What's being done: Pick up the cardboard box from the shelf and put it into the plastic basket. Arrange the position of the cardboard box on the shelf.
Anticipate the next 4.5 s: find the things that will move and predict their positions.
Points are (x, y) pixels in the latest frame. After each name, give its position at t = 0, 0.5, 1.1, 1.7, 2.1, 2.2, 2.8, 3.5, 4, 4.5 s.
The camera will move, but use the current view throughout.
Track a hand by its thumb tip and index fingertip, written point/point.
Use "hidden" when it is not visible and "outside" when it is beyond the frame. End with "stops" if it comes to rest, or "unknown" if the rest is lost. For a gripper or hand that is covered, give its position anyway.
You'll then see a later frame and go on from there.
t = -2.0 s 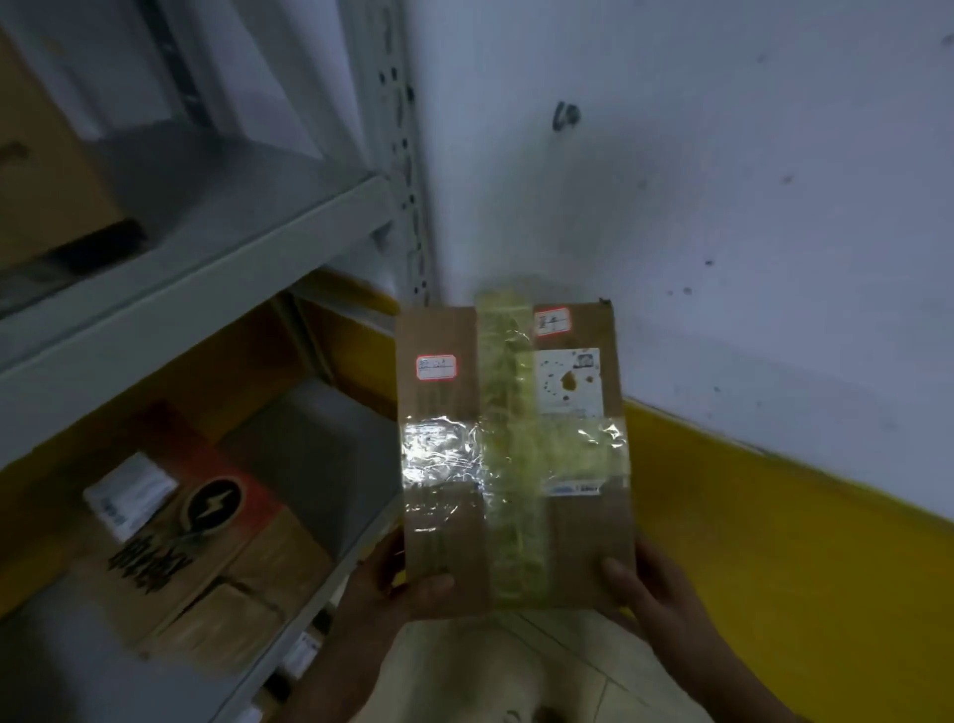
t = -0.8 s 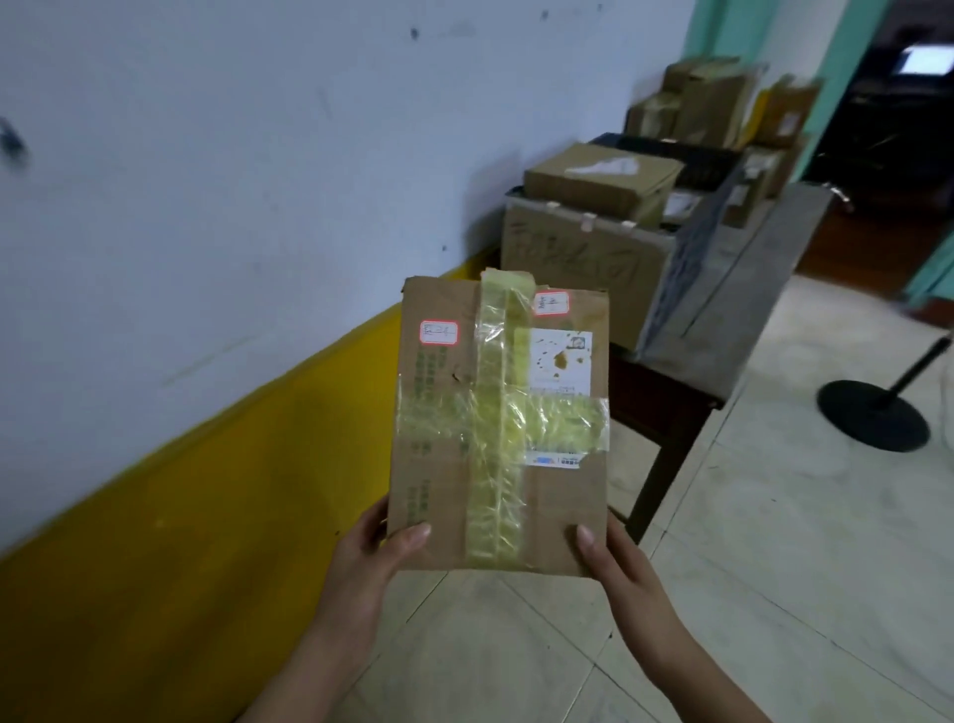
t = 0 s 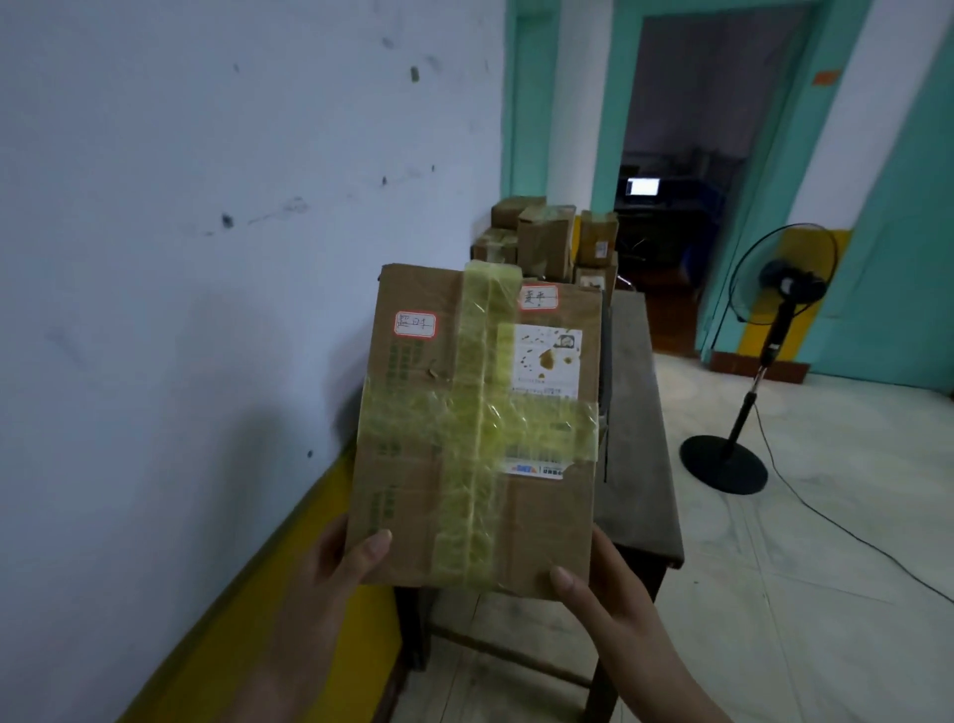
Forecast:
cardboard box with crossed yellow-green tape: (479, 428) (560, 241) (548, 237) (554, 292) (556, 298) (556, 298) (555, 300) (555, 300) hidden hidden
left hand: (386, 546)/(400, 500) (504, 303)/(496, 275) (511, 232)/(514, 236) (521, 282)/(517, 294) (521, 306)/(518, 312) (521, 305)/(518, 312) (508, 258)/(519, 254) (556, 301)/(565, 313) (555, 555)/(551, 593) unknown
right hand: (551, 576)/(557, 506) (641, 301)/(622, 282) (581, 248)/(590, 251) (577, 295)/(590, 292) (580, 315)/(598, 291) (582, 310)/(600, 289) (577, 279)/(577, 267) (521, 280)/(507, 299) (423, 463)/(407, 529) unknown

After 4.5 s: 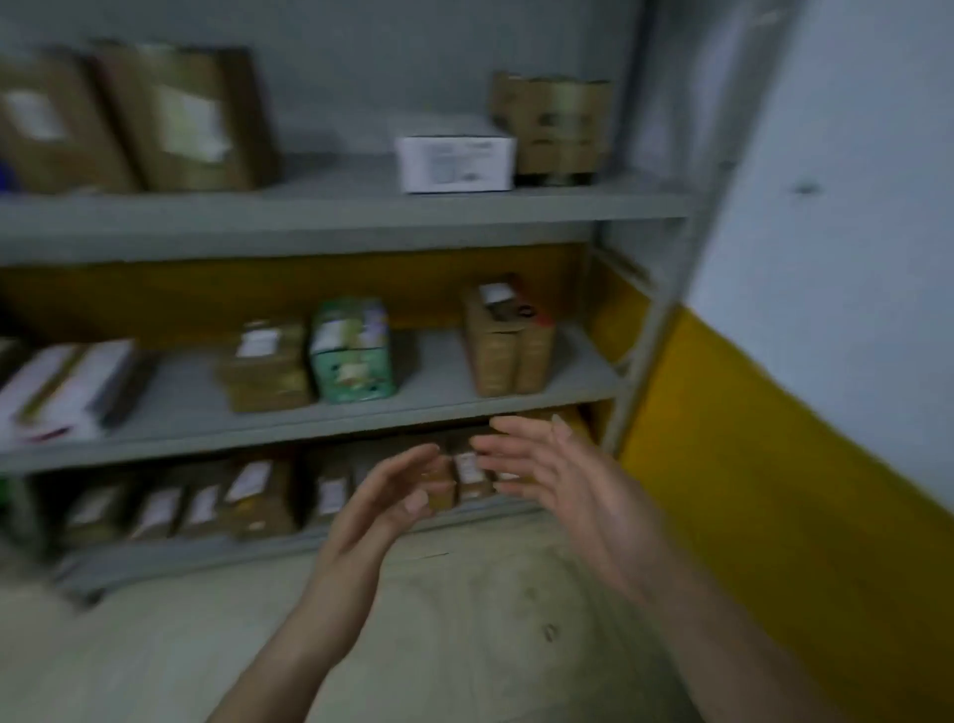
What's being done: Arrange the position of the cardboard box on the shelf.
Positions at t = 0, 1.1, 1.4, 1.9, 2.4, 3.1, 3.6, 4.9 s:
small taped cardboard box with blue-white label: (97, 511) (97, 511) (97, 511) (97, 511) (97, 511) (76, 508) (51, 521) (27, 520)
left hand: (431, 499)/(438, 454) outside outside outside outside (71, 529)/(60, 516) (36, 552)/(39, 542) (18, 544)/(15, 528)
right hand: (553, 425)/(497, 427) outside outside outside outside (90, 525)/(96, 522) (81, 546)/(92, 530) (70, 553)/(73, 522)

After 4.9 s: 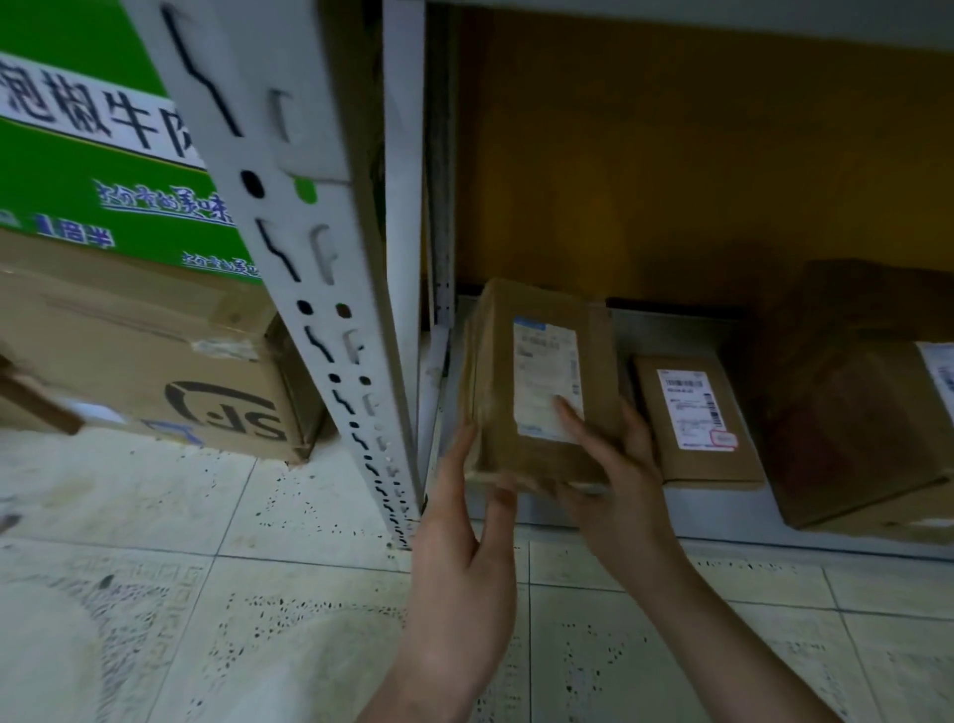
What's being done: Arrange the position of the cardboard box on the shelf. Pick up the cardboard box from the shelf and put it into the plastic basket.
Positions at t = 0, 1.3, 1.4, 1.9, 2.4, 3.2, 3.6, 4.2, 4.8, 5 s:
small taped cardboard box with blue-white label: (540, 388) (500, 388) stops
flat cardboard box with red sticker at lower left corner: hidden (587, 456) (587, 466) (634, 420) (615, 395) (606, 405) (634, 483) (597, 496) (586, 414) (593, 410)
left hand: (506, 465)/(489, 403) (557, 518)/(551, 487) (557, 522)/(548, 492) (601, 504)/(598, 459) (538, 473)/(568, 434) (552, 481)/(560, 444) (613, 533)/(631, 522) (537, 505)/(552, 479) (544, 513)/(555, 488) (547, 515)/(560, 491)
right hand: (540, 489)/(558, 405) (590, 561)/(594, 471) (594, 569)/(594, 485) (623, 570)/(647, 455) (617, 548)/(741, 429) (607, 543)/(715, 427) (636, 602)/(639, 486) (603, 606)/(588, 517) (586, 484)/(591, 404) (651, 508)/(694, 441)

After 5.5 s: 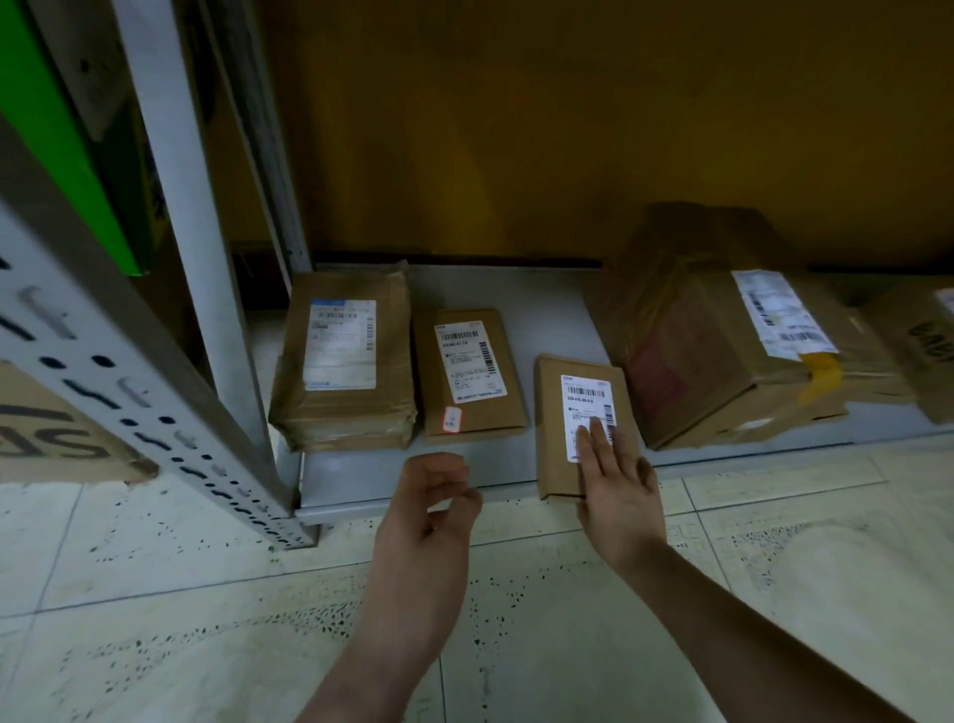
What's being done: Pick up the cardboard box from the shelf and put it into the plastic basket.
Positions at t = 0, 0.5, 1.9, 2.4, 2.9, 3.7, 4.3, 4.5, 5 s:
flat cardboard box with red sticker on its shipping label: (586, 425) (577, 405) (603, 428) hidden hidden hidden hidden hidden hidden
left hand: (468, 491)/(471, 472) (531, 474)/(489, 417) (440, 467)/(425, 428) (498, 709)/(508, 642) unknown
right hand: (582, 494)/(592, 423) (524, 543)/(524, 424) (482, 538)/(531, 405) outside/(754, 505) unknown

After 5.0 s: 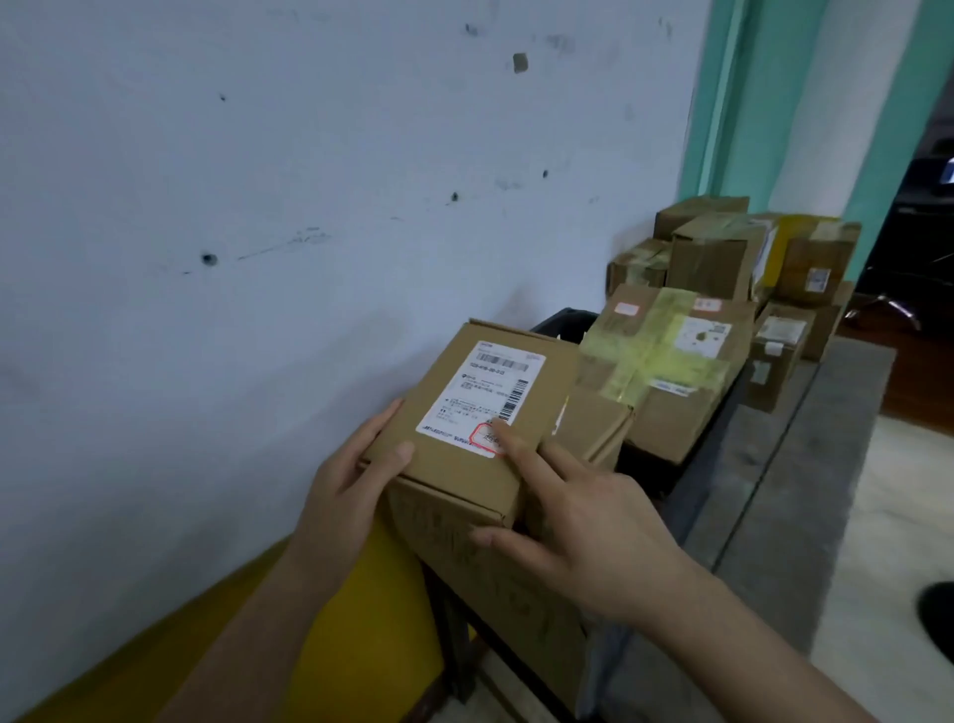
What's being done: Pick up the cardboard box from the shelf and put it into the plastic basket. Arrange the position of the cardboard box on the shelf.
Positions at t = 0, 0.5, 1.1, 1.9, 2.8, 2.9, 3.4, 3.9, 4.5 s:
flat cardboard box with red sticker on its shipping label: (477, 414) (474, 380) hidden hidden hidden hidden hidden hidden hidden
left hand: (407, 442)/(410, 398) (434, 383)/(447, 365) outside unknown
right hand: (472, 534)/(491, 408) (446, 443)/(482, 359) (136, 608)/(129, 631) unknown

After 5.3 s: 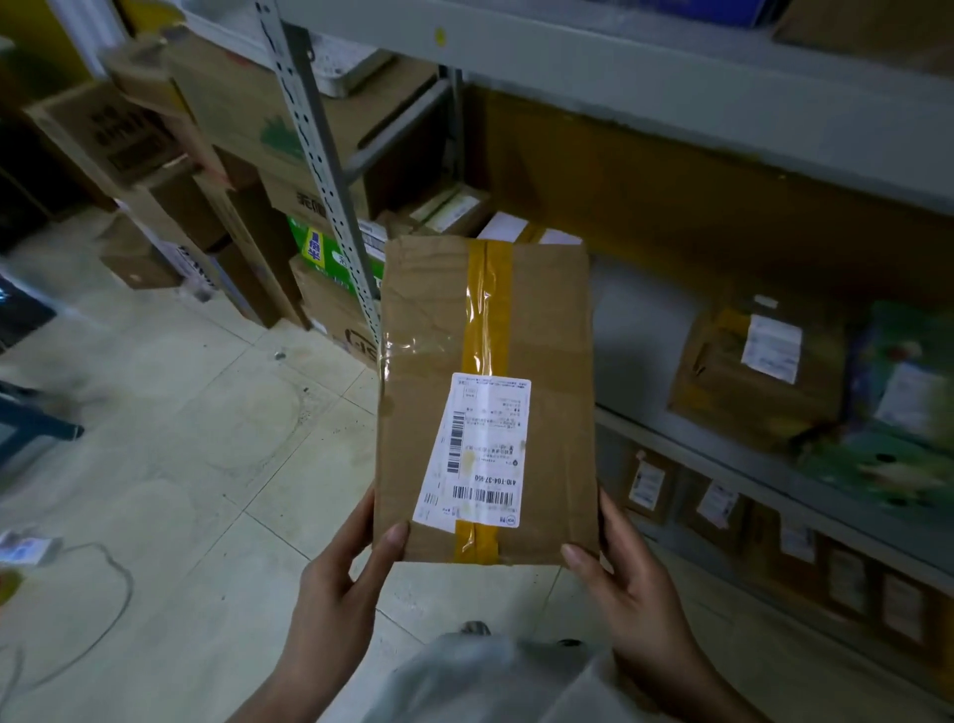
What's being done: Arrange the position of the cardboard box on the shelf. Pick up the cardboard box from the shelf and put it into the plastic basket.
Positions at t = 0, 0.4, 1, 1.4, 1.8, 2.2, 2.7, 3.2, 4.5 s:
large cardboard box with orange tape and white labels: (486, 402) (485, 457) (545, 510) (589, 447) (593, 431) (590, 433) (590, 433) (590, 433) hidden
flat cardboard box with red sticker at upper left corner: (647, 486) (647, 486) (647, 486) (647, 486) (647, 486) (647, 485) (638, 510) (616, 561) (553, 386)
left hand: (399, 529)/(392, 475) (424, 560)/(418, 523) (506, 535)/(511, 527) (547, 467)/(554, 458) (554, 445)/(557, 433) (543, 508)/(542, 500) (556, 543)/(563, 536) (567, 570)/(565, 570) (465, 458)/(482, 410)
right hand: (564, 549)/(583, 478) (565, 573)/(573, 511) (583, 560)/(586, 541) (607, 507)/(608, 494) (621, 477)/(617, 473) (623, 530)/(633, 498) (644, 532)/(656, 552) (627, 599)/(623, 605) (577, 496)/(574, 471)

